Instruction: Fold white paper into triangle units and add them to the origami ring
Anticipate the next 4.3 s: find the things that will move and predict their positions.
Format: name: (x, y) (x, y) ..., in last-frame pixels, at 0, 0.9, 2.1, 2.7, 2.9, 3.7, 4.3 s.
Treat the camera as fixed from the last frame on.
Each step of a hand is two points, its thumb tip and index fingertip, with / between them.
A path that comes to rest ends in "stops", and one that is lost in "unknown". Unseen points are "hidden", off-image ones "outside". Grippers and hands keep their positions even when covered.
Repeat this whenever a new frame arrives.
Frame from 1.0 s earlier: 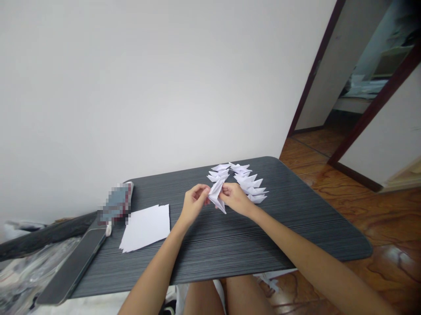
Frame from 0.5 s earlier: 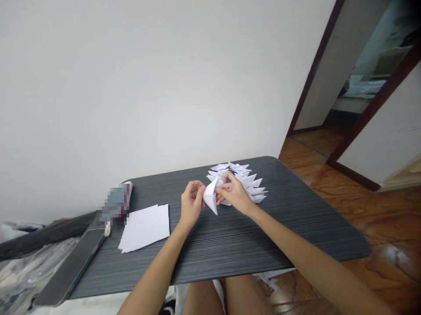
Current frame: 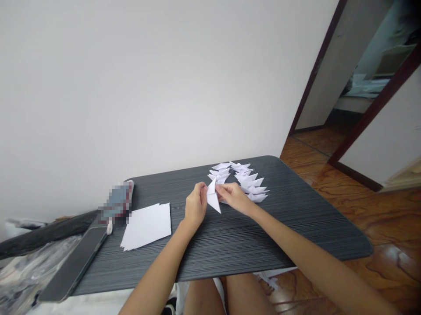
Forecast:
white folded origami paper: (213, 195) (218, 197) (215, 190) (218, 200) (221, 200) (216, 192) (216, 191)
left hand: (206, 190)/(207, 188) (222, 208)/(221, 182) (216, 198)/(218, 179) (209, 195)/(220, 191) (209, 199)/(220, 195) (214, 200)/(215, 199) (214, 193)/(211, 184)
right hand: (213, 191)/(212, 198) (215, 193)/(213, 196) (222, 196)/(210, 196) (222, 195)/(216, 199) (224, 194)/(217, 198) (222, 202)/(221, 199) (217, 191)/(218, 181)

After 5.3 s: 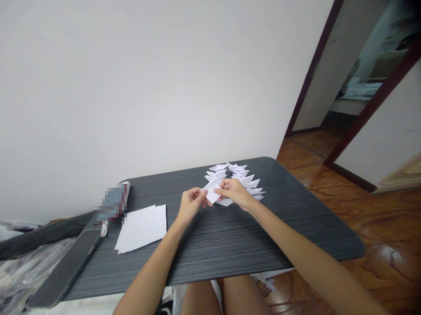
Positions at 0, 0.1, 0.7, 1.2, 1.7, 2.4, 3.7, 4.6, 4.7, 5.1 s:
left hand: (209, 190)/(210, 196) (207, 188)/(207, 197) (215, 194)/(210, 198) (209, 195)/(210, 185) (204, 190)/(207, 187) (211, 195)/(210, 188) (208, 194)/(211, 187) (210, 198)/(210, 186) (211, 199)/(211, 186) (207, 193)/(208, 189)
right hand: (212, 191)/(220, 191) (212, 193)/(220, 193) (215, 185)/(223, 188) (214, 184)/(213, 187) (215, 193)/(211, 186) (213, 189)/(209, 188) (218, 189)/(212, 187) (220, 195)/(210, 192) (220, 194)/(211, 194) (216, 193)/(210, 192)

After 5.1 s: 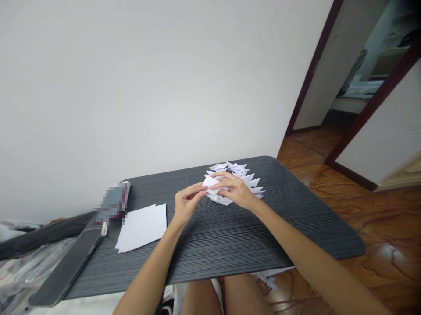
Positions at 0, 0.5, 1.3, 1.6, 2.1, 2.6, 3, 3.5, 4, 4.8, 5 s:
white folded origami paper: (210, 184) (212, 184) (216, 194) (216, 195) (216, 196) (216, 195) (214, 196) (210, 191) (211, 196) (215, 194) (215, 192)
left hand: (207, 192)/(208, 188) (208, 192)/(209, 188) (213, 195)/(213, 190) (213, 196)/(214, 191) (215, 196)/(214, 192) (214, 198)/(214, 185) (211, 201)/(216, 187) (212, 194)/(215, 193) (204, 191)/(214, 192) (213, 194)/(219, 199) (212, 196)/(219, 198)
right hand: (216, 192)/(210, 191) (214, 185)/(216, 186) (213, 191)/(220, 190) (213, 191)/(221, 190) (214, 191)/(215, 187) (217, 191)/(212, 184) (215, 188)/(214, 190) (213, 190)/(209, 190) (220, 192)/(211, 194) (215, 195)/(211, 189) (215, 195)/(216, 194)

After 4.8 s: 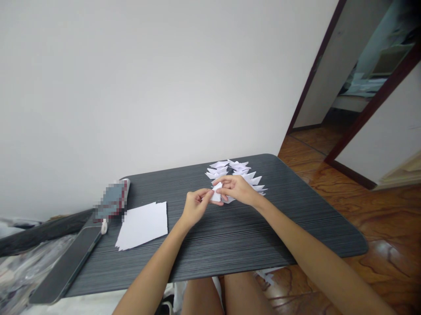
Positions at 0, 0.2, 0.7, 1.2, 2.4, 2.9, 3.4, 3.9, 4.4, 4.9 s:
left hand: (215, 192)/(221, 197) (214, 194)/(220, 196) (216, 195)/(223, 196) (217, 195)/(222, 198) (214, 191)/(222, 202) (216, 196)/(216, 186) (210, 189)/(207, 175) (210, 188)/(211, 186) (214, 194)/(215, 197) (211, 194)/(215, 197)
right hand: (217, 193)/(213, 186) (217, 193)/(218, 192) (218, 193)/(216, 191) (218, 193)/(217, 193) (217, 188)/(216, 191) (214, 192)/(210, 183) (219, 185)/(210, 184) (215, 189)/(209, 186) (212, 191)/(210, 192) (213, 190)/(213, 196)

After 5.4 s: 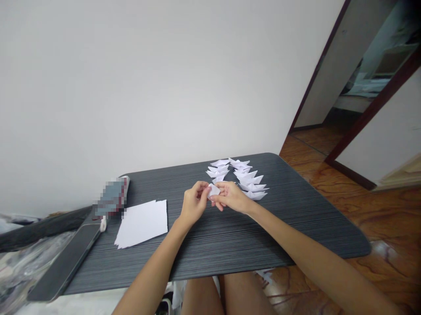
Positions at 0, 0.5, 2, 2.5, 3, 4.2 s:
right hand: (208, 199)/(212, 197) (214, 187)/(211, 190) (216, 190)/(214, 192) (215, 189)/(215, 192) (214, 191)/(213, 183) (216, 189)/(217, 195)

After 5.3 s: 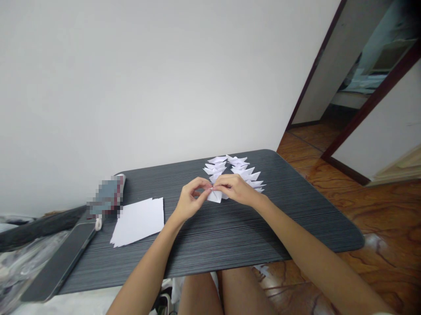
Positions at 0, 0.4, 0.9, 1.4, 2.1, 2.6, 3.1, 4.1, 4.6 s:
white folded origami paper: (215, 194) (216, 193) (215, 186) (211, 181) (210, 178) (218, 191) (215, 185) (209, 182) (208, 181)
left hand: (212, 191)/(213, 190) (211, 192)/(210, 192) (215, 195)/(207, 190) (208, 188)/(201, 185) (207, 184)/(197, 181) (211, 189)/(215, 176) (208, 185)/(208, 185) (202, 180)/(200, 181) (201, 181)/(200, 180)
right hand: (214, 188)/(214, 194) (215, 186)/(215, 190) (218, 175)/(216, 178) (217, 180)/(216, 178) (217, 178)/(214, 170) (216, 183)/(213, 183) (218, 175)/(213, 176) (217, 183)/(212, 180) (215, 188)/(208, 187)

